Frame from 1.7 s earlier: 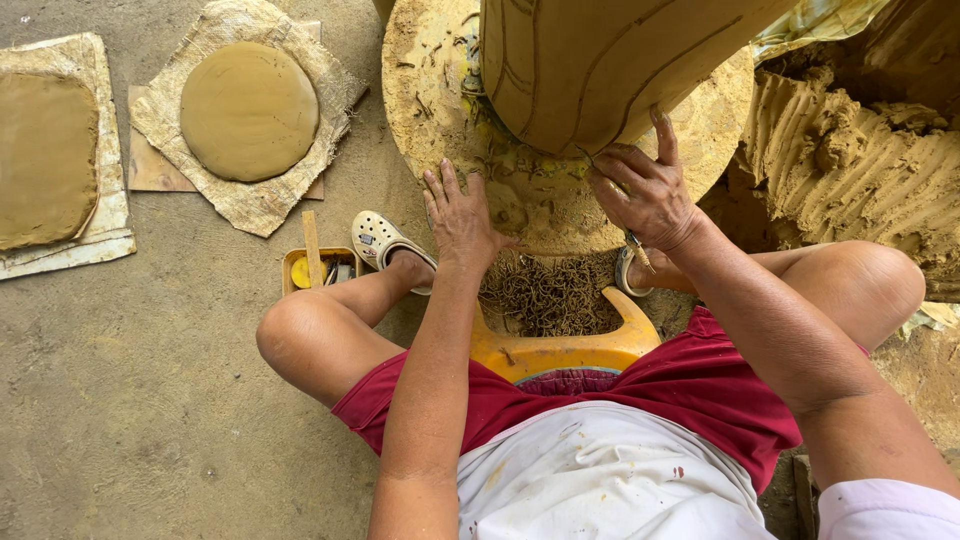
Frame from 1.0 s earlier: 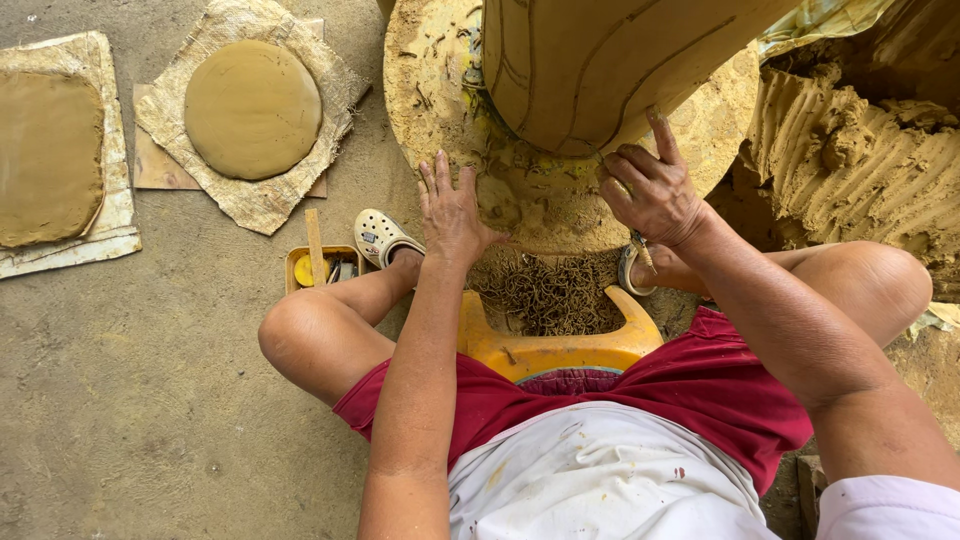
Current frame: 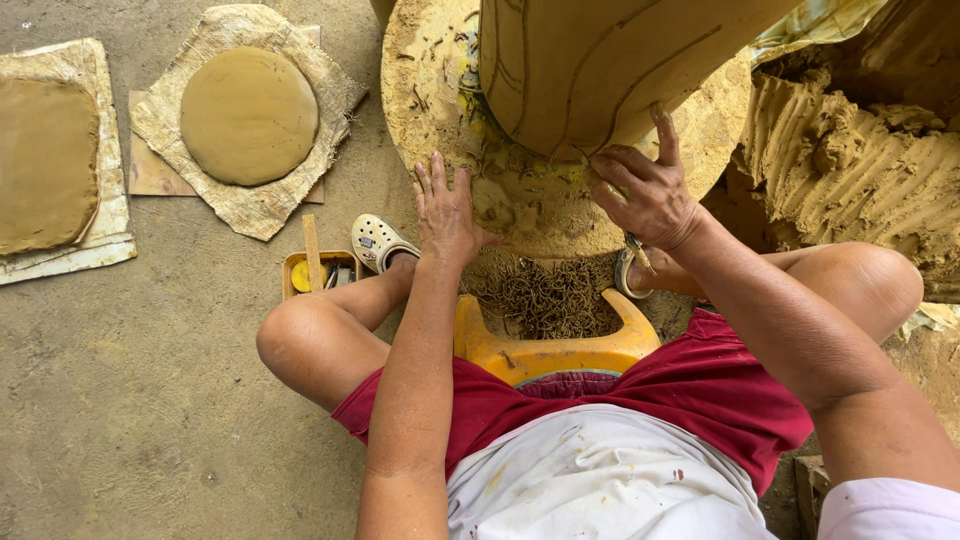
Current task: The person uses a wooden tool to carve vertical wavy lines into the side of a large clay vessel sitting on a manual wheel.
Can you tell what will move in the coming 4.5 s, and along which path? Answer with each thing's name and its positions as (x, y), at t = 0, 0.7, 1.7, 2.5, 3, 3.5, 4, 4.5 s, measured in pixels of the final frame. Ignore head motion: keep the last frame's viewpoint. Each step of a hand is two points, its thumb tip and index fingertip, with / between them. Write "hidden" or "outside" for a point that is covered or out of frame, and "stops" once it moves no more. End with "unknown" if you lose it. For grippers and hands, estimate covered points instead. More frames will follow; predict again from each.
wooden carving tool: (619, 213) (637, 216) (627, 192) (617, 183) (667, 188) (642, 244) (641, 198) (619, 186)
left hand: (499, 239)/(463, 172) (494, 237)/(462, 172) (498, 241)/(462, 177) (499, 244)/(463, 176) (498, 244)/(463, 177) (553, 220)/(525, 178) (524, 242)/(477, 174) (523, 244)/(479, 174)
right hand: (593, 171)/(593, 179) (612, 171)/(618, 181) (605, 139)/(609, 159) (610, 125)/(604, 145) (643, 136)/(646, 151) (591, 218)/(596, 219) (611, 137)/(615, 149) (611, 136)/(603, 146)

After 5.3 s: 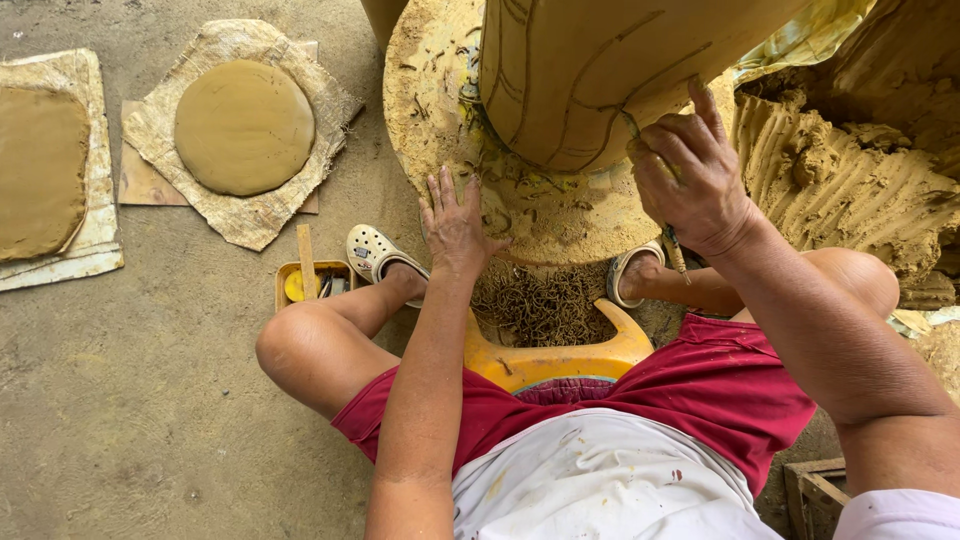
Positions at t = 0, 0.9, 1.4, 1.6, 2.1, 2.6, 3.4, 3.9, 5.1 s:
wooden carving tool: (657, 198) (606, 184) (626, 193) (644, 193) (659, 223) (683, 189) (663, 156) (680, 159) (678, 149)
left hand: (508, 246)/(471, 175) (512, 247)/(470, 174) (508, 247)/(471, 175) (507, 246)/(470, 175) (522, 226)/(475, 165) (503, 233)/(465, 177) (507, 247)/(465, 181) stops
right hand: (643, 147)/(634, 147) (598, 131)/(593, 145) (617, 140)/(611, 150) (631, 140)/(631, 151) (620, 164)/(619, 179) (654, 112)/(656, 136) (657, 91)/(648, 105) (667, 102)/(669, 117) (672, 96)/(667, 105)

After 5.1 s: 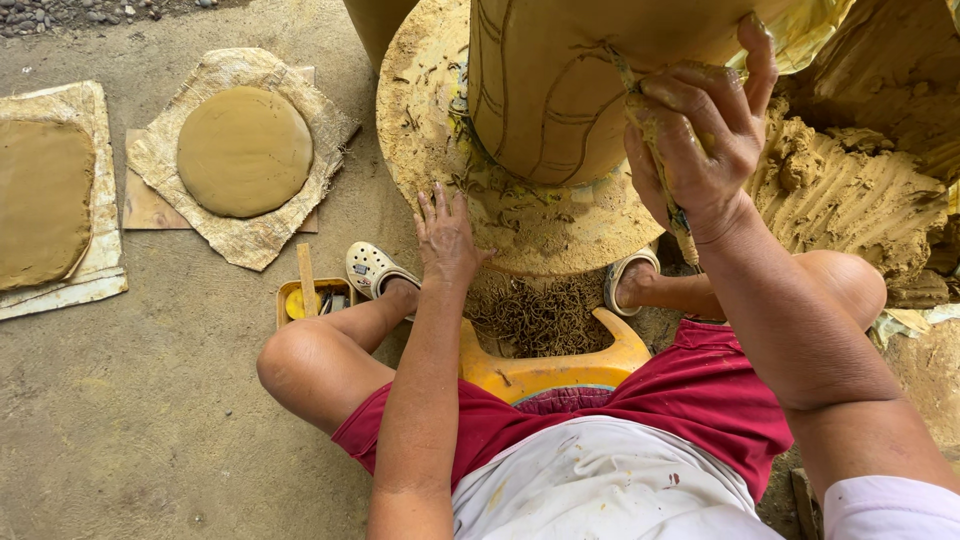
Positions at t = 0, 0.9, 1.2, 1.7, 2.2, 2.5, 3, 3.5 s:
wooden carving tool: (654, 156) (746, 184) (670, 259) (687, 281) (756, 274) (683, 227) (678, 217) (660, 278)
round pottery wheel: (540, 132) (543, 125) (550, 117) (561, 145) (553, 136) (547, 135) (548, 129) (554, 142)
left hand: (493, 258)/(456, 192) (502, 253)/(457, 194) (507, 246)/(475, 211) (555, 279)/(567, 268) (513, 274)/(468, 225) (508, 297)/(481, 234) (501, 294)/(500, 246) (568, 301)/(572, 287)
right hand: (645, 106)/(640, 115) (717, 117)/(709, 128) (613, 239)/(616, 238) (619, 283)/(616, 285) (722, 235)/(688, 254) (678, 195)/(687, 205) (655, 207)/(675, 188) (619, 275)/(586, 283)

